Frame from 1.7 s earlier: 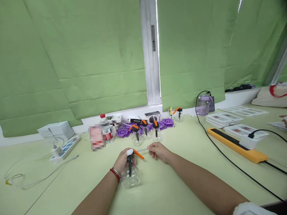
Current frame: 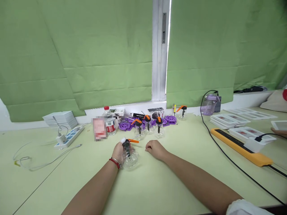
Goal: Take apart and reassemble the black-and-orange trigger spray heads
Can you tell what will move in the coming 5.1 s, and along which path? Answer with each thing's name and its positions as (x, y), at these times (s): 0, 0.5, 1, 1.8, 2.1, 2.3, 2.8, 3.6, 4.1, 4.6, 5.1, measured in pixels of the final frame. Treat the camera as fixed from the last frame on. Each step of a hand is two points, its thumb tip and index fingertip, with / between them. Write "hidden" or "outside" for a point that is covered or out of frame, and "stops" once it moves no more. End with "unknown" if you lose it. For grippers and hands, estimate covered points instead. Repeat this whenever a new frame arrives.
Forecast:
black spray head with metal spout: hidden (125, 141) (130, 147) (129, 147) (130, 147) (128, 146) (121, 143) (128, 148) (133, 145) (137, 151) (138, 150)
clear plastic bottle: hidden (140, 147) (146, 149) (144, 151) (146, 151) (146, 148) (181, 134) (184, 136) stops
black pump tube: hidden (136, 145) (142, 147) (140, 150) (141, 150) (139, 145) (132, 137) (139, 147) (143, 145) (146, 151) (145, 150)
orange trigger lever: hidden (131, 132) (133, 135) (132, 136) (133, 135) (130, 134) (122, 133) (132, 137) (137, 160) (142, 163) (143, 162)
right hand: (147, 149)/(147, 151) (152, 135)/(148, 144) (149, 154)/(145, 139) (145, 156)/(141, 145) (146, 151)/(146, 137) (151, 156)/(146, 145) (178, 140)/(185, 132) (153, 152)/(145, 146) (145, 144)/(145, 151) (149, 151)/(147, 150) (147, 151)/(144, 149)

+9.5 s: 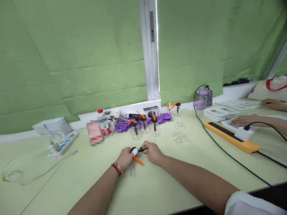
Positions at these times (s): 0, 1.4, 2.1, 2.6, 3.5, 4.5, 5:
black spray head with metal spout: (134, 150) (131, 150) (119, 147) (119, 148) stops
black pump tube: (143, 149) (143, 149) (155, 145) (155, 145) (157, 143) (157, 142) (160, 141)
orange trigger lever: (138, 160) (134, 160) (124, 156) (116, 148) (119, 157) stops
small metal spring: hidden hidden hidden hidden (153, 145) (145, 147) (141, 149)
left hand: (137, 151)/(135, 156) (135, 147)/(133, 154) (123, 145)/(118, 152) (132, 150)/(133, 145) (141, 155)/(143, 155) (156, 156)/(156, 145) (155, 156)/(156, 145)
right hand: (146, 151)/(142, 148) (146, 151)/(143, 150) (157, 145)/(155, 145) (158, 146)/(155, 145) (158, 143)/(157, 143) (158, 143)/(157, 142) (161, 143)/(160, 141)

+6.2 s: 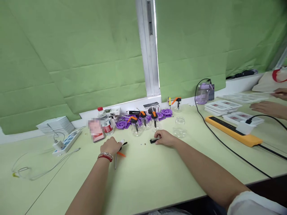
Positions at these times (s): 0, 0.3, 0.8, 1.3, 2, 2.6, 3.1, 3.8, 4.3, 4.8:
black spray head with metal spout: (121, 146) (120, 145) (134, 148) (139, 157) (124, 146) (130, 137) (136, 131) (127, 141) (109, 146) (111, 146)
orange trigger lever: (121, 155) (118, 159) (127, 162) (134, 156) (118, 160) (120, 147) (127, 156) (120, 155) stops
left hand: (123, 140)/(116, 142) (122, 149)/(120, 147) (136, 152)/(136, 148) (140, 161)/(144, 156) (125, 151)/(127, 142) (129, 147)/(129, 140) (128, 145)/(128, 147) (131, 145)/(130, 133) (112, 148)/(109, 148) (114, 145)/(110, 148)
right hand: (156, 144)/(155, 138) (156, 144)/(156, 138) (141, 154)/(145, 156) (141, 149)/(145, 152) (140, 153)/(139, 155) (135, 139)/(139, 145) (141, 133)/(145, 139) (133, 141)/(136, 147) (134, 123)/(137, 117) (132, 122)/(136, 118)

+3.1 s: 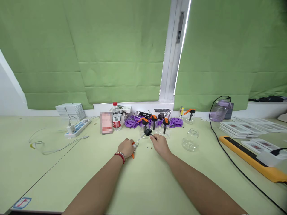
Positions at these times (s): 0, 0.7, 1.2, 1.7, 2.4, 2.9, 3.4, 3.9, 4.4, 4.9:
black spray head with metal spout: (148, 132) (138, 139) (116, 140) (118, 141) (116, 142) stops
black-and-orange trigger spray head: (145, 121) (145, 121) (145, 121) (147, 118) (144, 144) (139, 146) (137, 144) (136, 144) (136, 144) (133, 142)
clear plastic bottle: (144, 131) (144, 131) (144, 132) (146, 133) (150, 169) (138, 170) (135, 166) (134, 166) (134, 165) (132, 162)
left hand: (135, 144)/(133, 146) (139, 144)/(140, 132) (119, 143)/(116, 142) (121, 140)/(116, 142) (150, 149)/(149, 140) (143, 144)/(143, 143) (141, 140)/(140, 141) (140, 140)/(139, 142) (141, 140)/(139, 142) (137, 137)/(136, 139)
right hand: (151, 135)/(154, 142) (142, 141)/(143, 147) (144, 124)/(148, 118) (144, 122)/(148, 119) (146, 157)/(148, 149) (156, 138)/(158, 146) (154, 137)/(154, 142) (154, 137)/(155, 143) (154, 139)/(154, 141) (154, 146)/(153, 148)

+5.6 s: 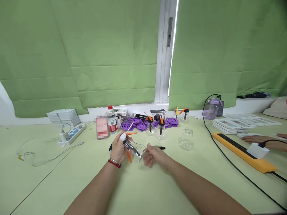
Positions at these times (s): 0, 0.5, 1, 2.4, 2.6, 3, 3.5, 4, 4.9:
black-and-orange trigger spray head: (125, 140) (130, 146) (127, 144) (132, 147) (126, 143) (127, 143) (130, 145) (141, 143) (141, 157)
clear plastic bottle: (138, 153) (145, 147) (143, 147) (151, 151) (162, 148) (191, 151) (188, 144) stops
left hand: (128, 134)/(127, 133) (133, 136)/(130, 143) (131, 135)/(129, 142) (133, 136)/(130, 143) (127, 134)/(124, 140) (128, 134)/(126, 141) (132, 136)/(129, 142) (138, 142)/(137, 142) (143, 158)/(139, 164)
right hand: (147, 144)/(145, 153) (147, 153)/(148, 139) (147, 158)/(146, 138) (151, 159)/(148, 141) (168, 162)/(166, 147) (190, 160)/(194, 150) (183, 149)/(193, 135) (157, 147)/(153, 150) (151, 158)/(147, 152)

